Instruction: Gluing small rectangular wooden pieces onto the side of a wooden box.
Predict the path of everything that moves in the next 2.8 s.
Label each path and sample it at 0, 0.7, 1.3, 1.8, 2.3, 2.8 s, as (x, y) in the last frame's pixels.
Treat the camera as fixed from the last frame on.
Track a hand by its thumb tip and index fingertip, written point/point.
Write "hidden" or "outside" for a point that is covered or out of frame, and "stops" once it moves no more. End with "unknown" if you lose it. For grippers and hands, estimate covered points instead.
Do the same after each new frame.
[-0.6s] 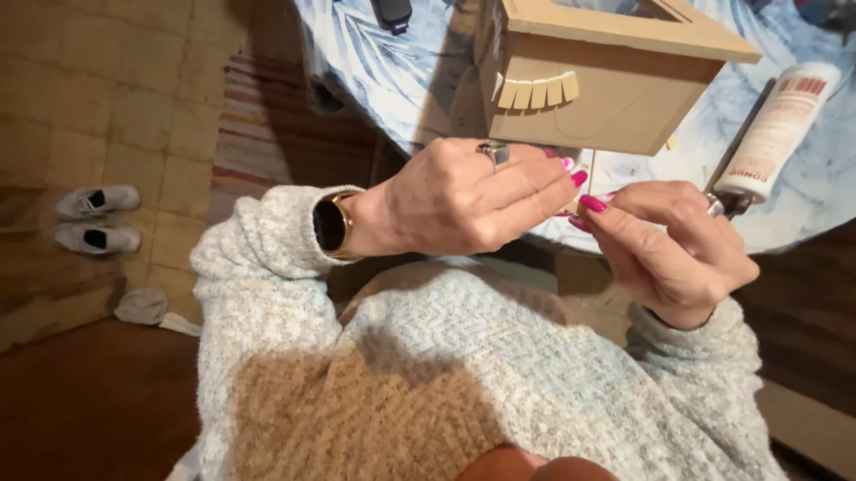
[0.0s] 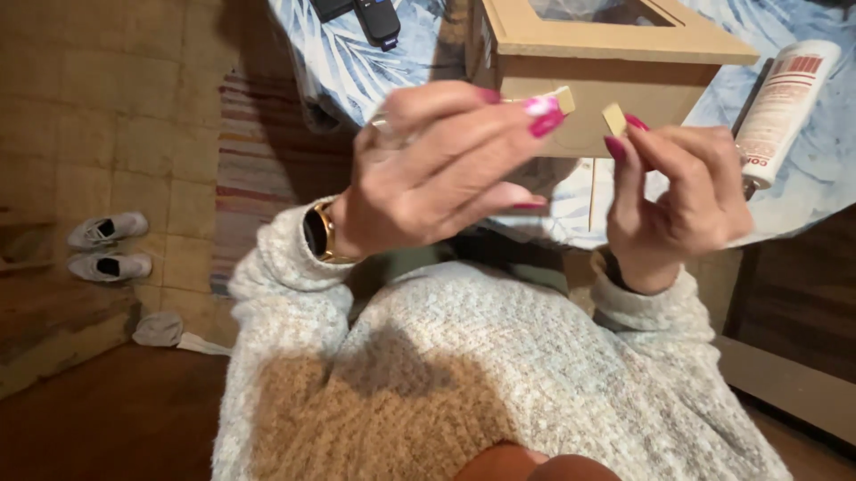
small rectangular wooden piece: (614, 119) (574, 110) (570, 107) (567, 111) (557, 112) (558, 109)
left hand: (534, 204)/(538, 141) (524, 237)/(526, 128) (536, 217)/(554, 104) (527, 216)/(536, 110) (514, 215)/(532, 112) (496, 227)/(484, 112)
right hand: (605, 134)/(627, 129) (583, 125)/(592, 122) (583, 123)/(594, 114) (572, 129)/(594, 95) (561, 131)/(580, 102) (570, 131)/(587, 98)

